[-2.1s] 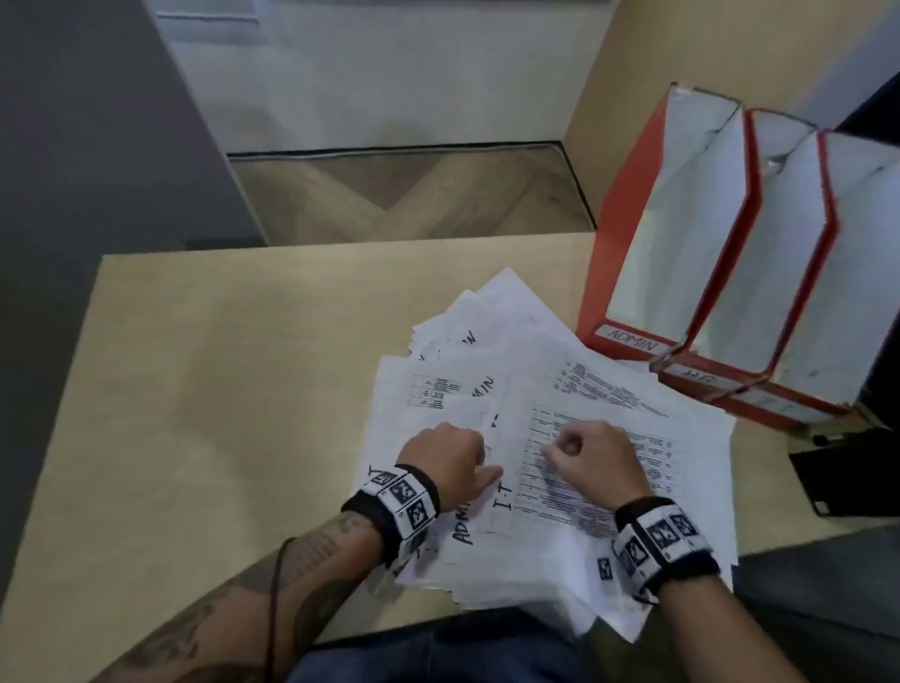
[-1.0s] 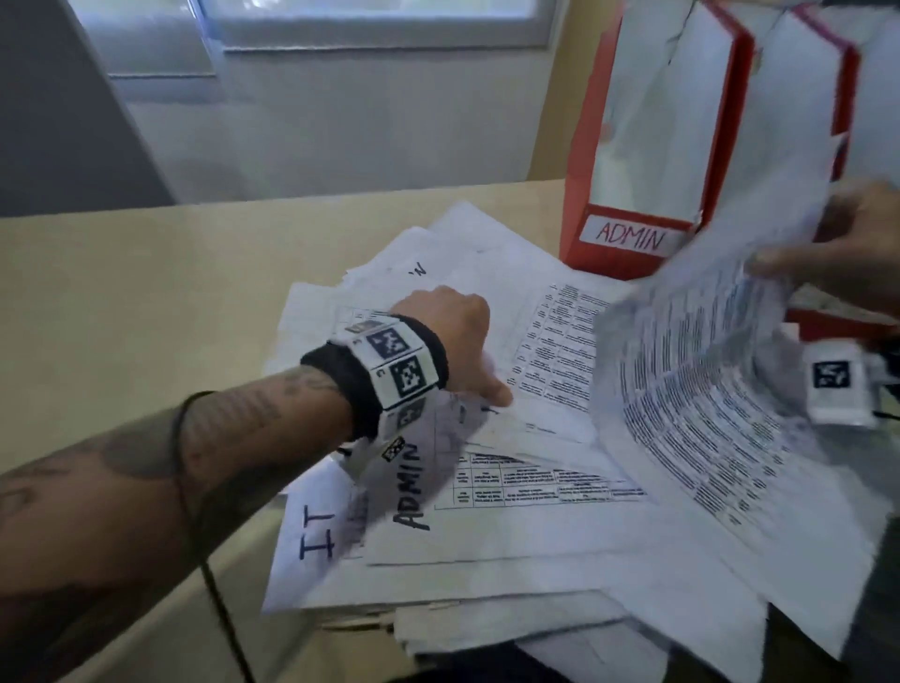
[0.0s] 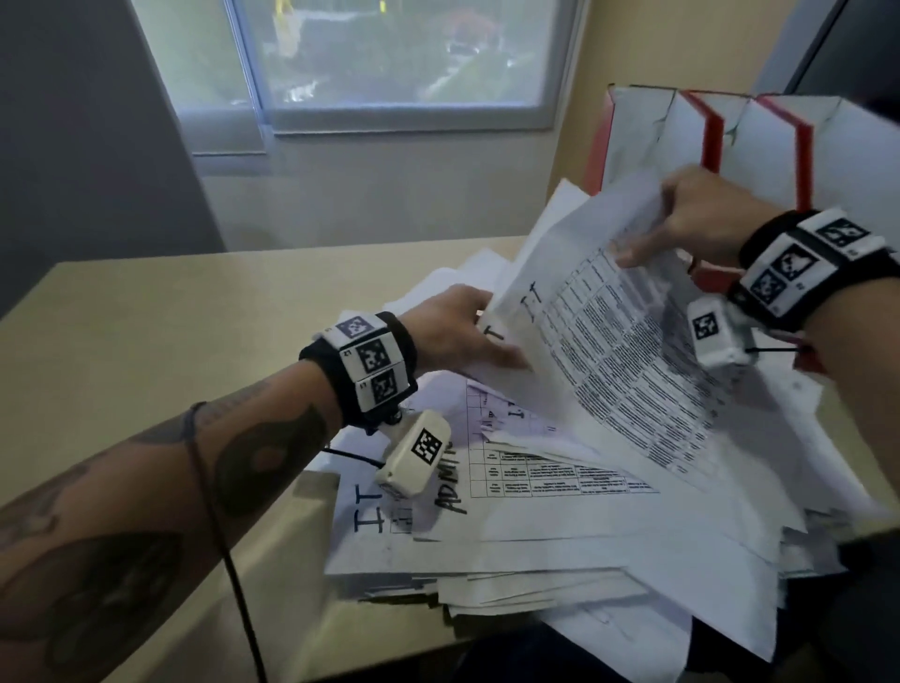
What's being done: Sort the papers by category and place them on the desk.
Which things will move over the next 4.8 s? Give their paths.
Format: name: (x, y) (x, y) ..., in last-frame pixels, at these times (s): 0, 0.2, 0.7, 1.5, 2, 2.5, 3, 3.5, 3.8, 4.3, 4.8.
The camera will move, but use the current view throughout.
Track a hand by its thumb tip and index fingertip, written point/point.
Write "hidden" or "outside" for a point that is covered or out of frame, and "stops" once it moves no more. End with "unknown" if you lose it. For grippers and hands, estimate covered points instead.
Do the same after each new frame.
bunch of printed sheets marked IT: (647, 359) (674, 336) (682, 341) (683, 383) (688, 340) (690, 360) (729, 358) (674, 258) (661, 113) (610, 181) (631, 170)
left hand: (531, 369)/(526, 340) (528, 374)/(483, 350) (493, 365)/(479, 346) (530, 421)/(483, 364) (504, 341)/(495, 348) (527, 326)/(496, 348) (515, 358)/(501, 336) (546, 133)/(567, 169) (589, 92)/(570, 98) (562, 180)/(542, 174) (558, 170)/(532, 157)
right hand: (613, 268)/(634, 245) (677, 242)/(682, 209) (684, 266)/(702, 254) (689, 271)/(699, 269) (729, 227)/(725, 224) (709, 249)/(697, 194) (752, 239)/(744, 226) (719, 130)/(722, 102) unknown

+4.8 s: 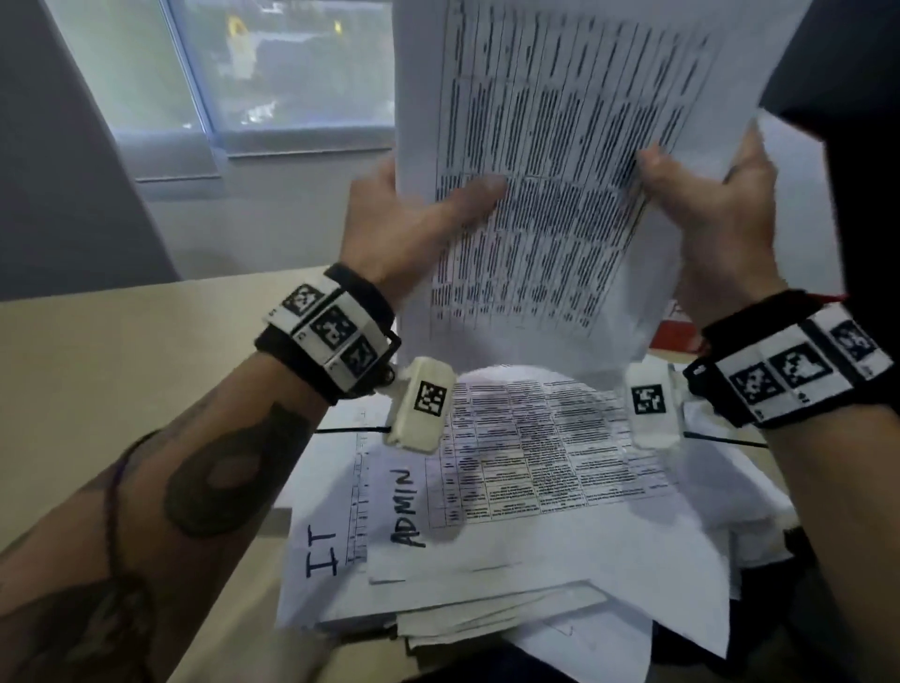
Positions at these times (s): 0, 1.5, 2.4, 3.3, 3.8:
bunch of printed sheets marked IT: (555, 190) (179, 353) (254, 336) (224, 307) (224, 307)
bunch of printed sheets marked ADMIN: (541, 458) (541, 458) (541, 458) (541, 458) (539, 438)
bunch of printed sheets marked IT: (330, 542) (330, 542) (330, 542) (330, 542) (335, 435)
left hand: (490, 191)/(467, 179) (144, 361)/(112, 373) (210, 352)/(183, 346) (354, 421)/(339, 403) (367, 342)/(368, 331)
right hand: (640, 144)/(684, 121) (514, 412)/(507, 374) (506, 418)/(504, 373) (501, 451)/(484, 391) (500, 366)/(497, 353)

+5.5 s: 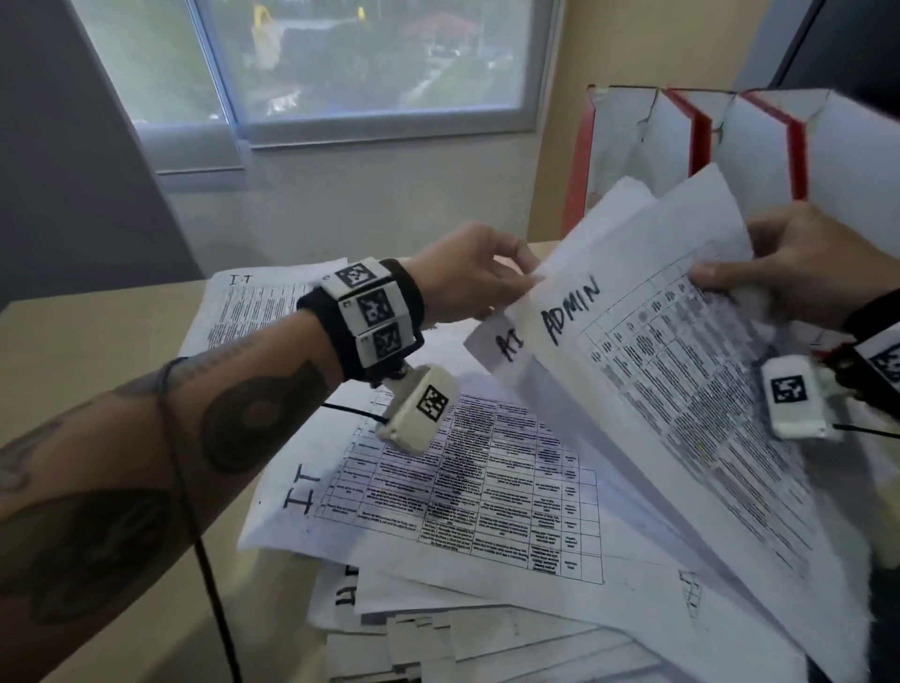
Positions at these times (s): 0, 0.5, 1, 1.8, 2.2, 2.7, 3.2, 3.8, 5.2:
bunch of printed sheets marked ADMIN: (689, 394) hidden hidden (509, 275) (201, 254) (58, 368) (72, 383) (16, 379) (16, 379)
bunch of printed sheets marked IT: (464, 486) (464, 486) (464, 486) (464, 486) (464, 486) (464, 486) (464, 486) (433, 523) (534, 381)

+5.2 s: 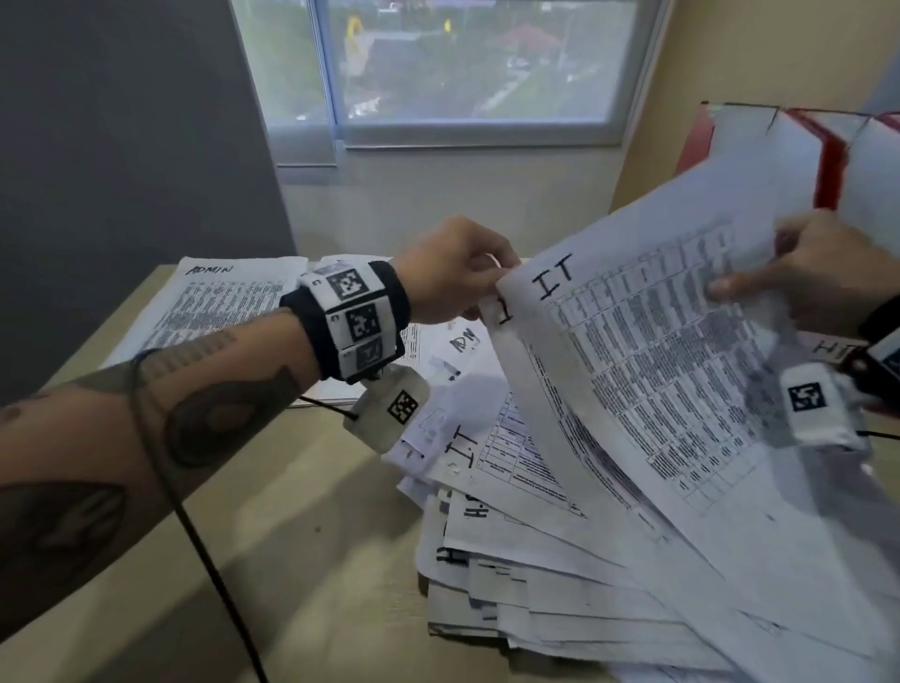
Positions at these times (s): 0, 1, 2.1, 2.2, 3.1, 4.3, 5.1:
bunch of printed sheets marked IT: (675, 373) (703, 394) (764, 410) (749, 416) (721, 435) (711, 437) (705, 440)
left hand: (509, 277)/(509, 293) (483, 408)/(453, 407) (503, 436)/(452, 424) (492, 423)/(456, 418) (487, 361)/(490, 335) (488, 346)/(496, 312) (511, 331)/(506, 299)
right hand: (699, 292)/(699, 272) (726, 313)/(727, 286) (794, 316)/(797, 301) (808, 312)/(795, 314) (707, 331)/(692, 326) (719, 346)/(717, 324) (677, 341)/(680, 321)

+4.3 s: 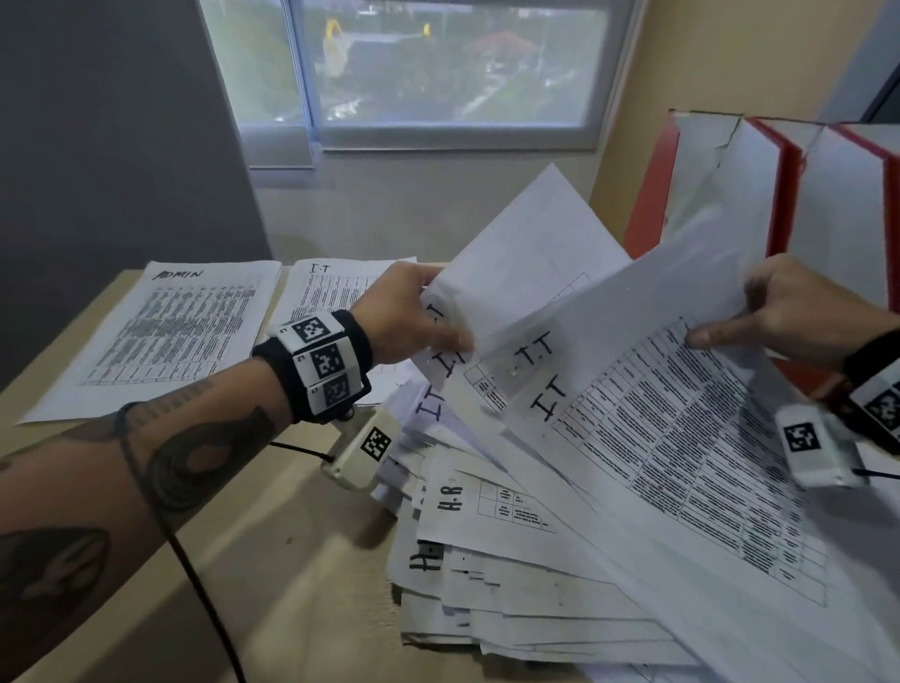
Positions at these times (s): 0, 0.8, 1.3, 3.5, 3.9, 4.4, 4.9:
bunch of printed sheets marked IT: (675, 437) (670, 440) (669, 446) (624, 279) (638, 252) (589, 245) (296, 264)
left hand: (462, 349)/(469, 315) (484, 334)/(478, 302) (511, 325)/(502, 332) (560, 250)/(539, 237) (576, 241)/(553, 225) (513, 276)/(493, 303) (252, 276)/(239, 297)
right hand: (685, 347)/(683, 325) (646, 342)/(648, 322) (673, 342)/(681, 329) (649, 258)/(652, 229) (745, 207)/(739, 201) (656, 239)/(662, 236) (459, 381)/(450, 355)

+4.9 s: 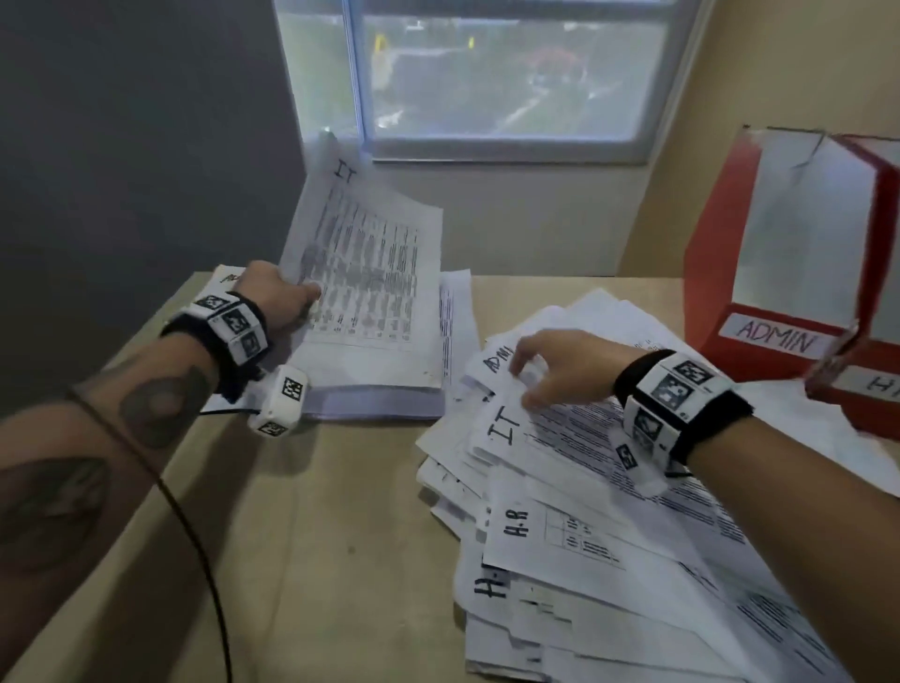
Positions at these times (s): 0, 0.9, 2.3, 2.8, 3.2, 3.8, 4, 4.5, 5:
bunch of printed sheets marked IT: (366, 275) (379, 335) stops
bunch of printed sheets marked IT: (591, 448) (591, 448) (852, 443) (794, 470) (823, 445) (840, 476) (832, 497) (828, 502) (832, 493)
single printed sheet marked IT: hidden hidden hidden hidden (613, 429) (613, 429) (610, 415) (620, 411) (608, 404)
left hand: (320, 283)/(305, 304) (342, 347)/(310, 336) (596, 451)/(545, 402) (597, 383)/(602, 385) (581, 420)/(526, 401) (549, 368)/(528, 358) (593, 394)/(547, 381) (574, 392)/(557, 383) (543, 356)/(533, 345)
right hand: (520, 400)/(510, 372) (540, 401)/(534, 369) (818, 393)/(819, 388) (742, 403)/(733, 378) (850, 398)/(842, 321) (849, 421)/(807, 388) (877, 423)/(777, 395) (799, 441)/(770, 414) (818, 427)/(799, 393)

